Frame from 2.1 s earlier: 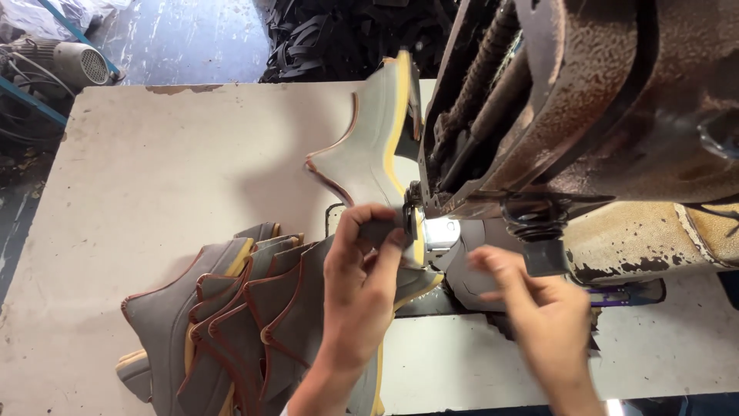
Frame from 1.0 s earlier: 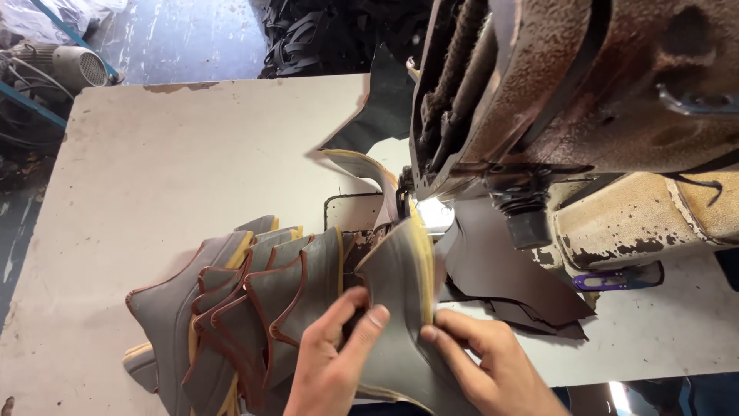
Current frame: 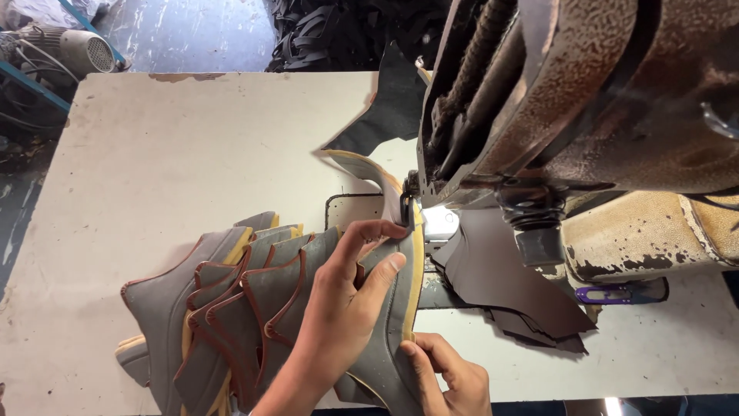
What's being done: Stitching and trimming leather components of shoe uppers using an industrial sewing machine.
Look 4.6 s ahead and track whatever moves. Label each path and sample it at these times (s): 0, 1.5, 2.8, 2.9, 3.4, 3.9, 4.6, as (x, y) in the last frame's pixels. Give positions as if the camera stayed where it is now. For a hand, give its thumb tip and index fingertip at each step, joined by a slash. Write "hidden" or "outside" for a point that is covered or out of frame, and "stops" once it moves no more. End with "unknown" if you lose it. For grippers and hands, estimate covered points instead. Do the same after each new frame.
gray shoe upper with yellow edge: (387, 314) (380, 209) (379, 218) (373, 217) (377, 205) stops
gray shoe upper with yellow edge: (289, 291) (289, 291) (289, 291) (289, 291) (313, 306) (376, 329) (376, 351)
dark brown leather lining piece: (502, 275) (502, 275) (526, 259) (522, 259) (540, 278) (433, 362) hidden
left hand: (397, 265)/(400, 235) (395, 264)/(392, 234) (407, 229)/(418, 213) (391, 249)/(387, 199) (305, 324)/(288, 310) (393, 376)/(394, 352) (382, 323)/(408, 273)
right hand: (410, 353)/(402, 350) (413, 295)/(401, 295) (506, 282)/(541, 253) (505, 281)/(540, 260) (554, 270)/(560, 262) (429, 381)/(410, 371) (419, 392)/(402, 367)

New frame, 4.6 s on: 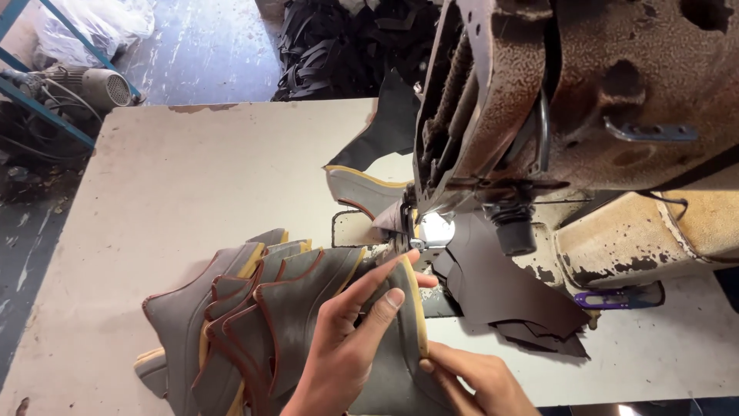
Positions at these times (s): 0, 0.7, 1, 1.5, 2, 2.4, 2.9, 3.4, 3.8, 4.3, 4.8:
gray shoe upper with yellow edge: (393, 333) (390, 310) (387, 307) (397, 240) (384, 204) (381, 178) (374, 177) stops
gray shoe upper with yellow edge: (294, 314) (294, 314) (294, 314) (294, 314) (294, 314) (294, 314) (294, 314) (307, 289) (377, 317) (339, 313) (371, 320)
dark brown leather lining piece: (502, 283) (502, 283) (502, 283) (502, 283) (502, 283) (502, 283) (496, 270) (544, 262) (433, 311) (395, 352) (404, 312)
left hand: (397, 301)/(418, 259) (393, 264)/(399, 239) (389, 245)/(390, 222) (395, 259)/(394, 209) (402, 275)/(399, 233) (397, 250)/(394, 225) (367, 263)/(340, 228) (304, 308)/(281, 276) (374, 367)/(361, 359) (330, 330)/(317, 332) (364, 343)/(368, 320)
right hand: (432, 375)/(416, 352) (414, 359)/(404, 356) (415, 343)/(407, 339) (435, 281)/(429, 277) (428, 295)/(421, 296) (428, 283)/(416, 282) (539, 272)/(544, 260) (587, 269)/(597, 261) (450, 337)/(438, 327) (430, 376)/(427, 383) (413, 349)/(398, 348)

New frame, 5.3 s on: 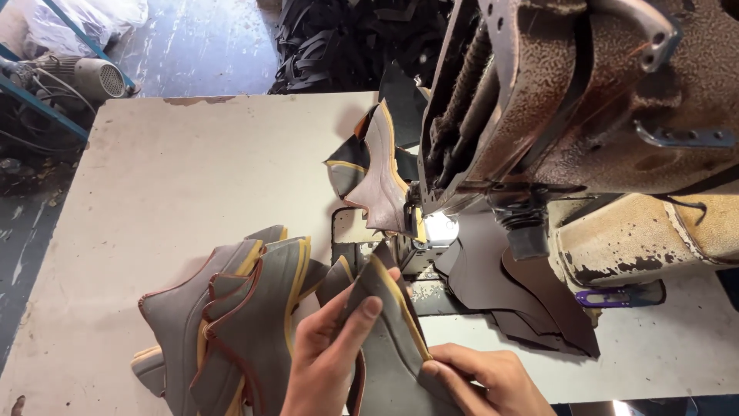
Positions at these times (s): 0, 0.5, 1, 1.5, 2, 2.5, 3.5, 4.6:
gray shoe upper with yellow edge: (387, 341) (395, 321) (398, 297) (399, 230) (389, 212) (391, 192) (381, 205) (381, 205)
gray shoe upper with yellow edge: hidden hidden hidden (378, 336) (378, 336) (378, 336) (336, 305) (393, 333)
dark brown leather lining piece: (547, 294) (547, 294) (547, 294) (547, 294) (547, 294) (525, 284) (471, 288) (432, 342)
left hand: (376, 309)/(390, 278) (404, 289)/(403, 255) (402, 244)/(402, 221) (396, 260)/(395, 213) (403, 281)/(402, 249) (395, 224)/(393, 200) (345, 348)/(339, 315) (389, 308)/(403, 265)
right hand: (432, 376)/(422, 367) (414, 375)/(409, 370) (426, 337)/(415, 336) (448, 294)/(442, 287) (418, 307)/(409, 308) (495, 270)/(509, 248) (483, 317)/(488, 296) (431, 388)/(414, 360)

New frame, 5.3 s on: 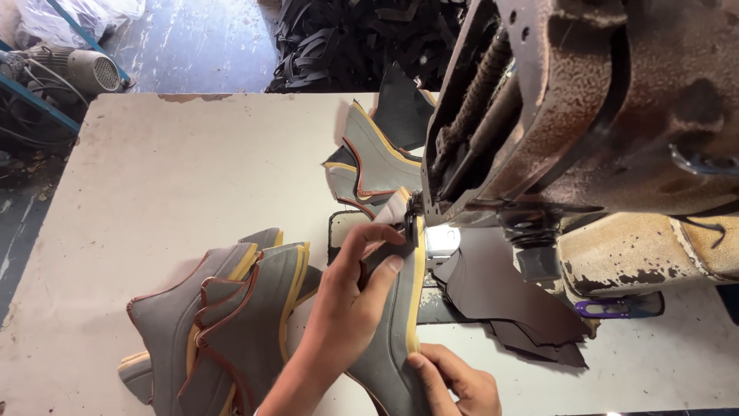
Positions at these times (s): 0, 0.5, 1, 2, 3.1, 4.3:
gray shoe upper with yellow edge: (389, 324) (403, 269) (392, 226) (369, 211) stops
gray shoe upper with yellow edge: (252, 326) (252, 326) (252, 326) (267, 311) (295, 317) (264, 296)
gray shoe upper with yellow edge: hidden hidden hidden (317, 286) (391, 358) (406, 339)
dark brown leather lining piece: (505, 289) (505, 289) (505, 289) (507, 295) (406, 318) hidden
left hand: (393, 267)/(401, 241) (403, 289)/(408, 243) (402, 282)/(393, 225) (315, 304)/(287, 267) (350, 319)/(354, 275) (405, 299)/(423, 268)
right hand: (416, 366)/(407, 357) (449, 307)/(440, 301) (422, 321)/(417, 320) (558, 283)/(562, 268) outside (421, 375)/(414, 374)

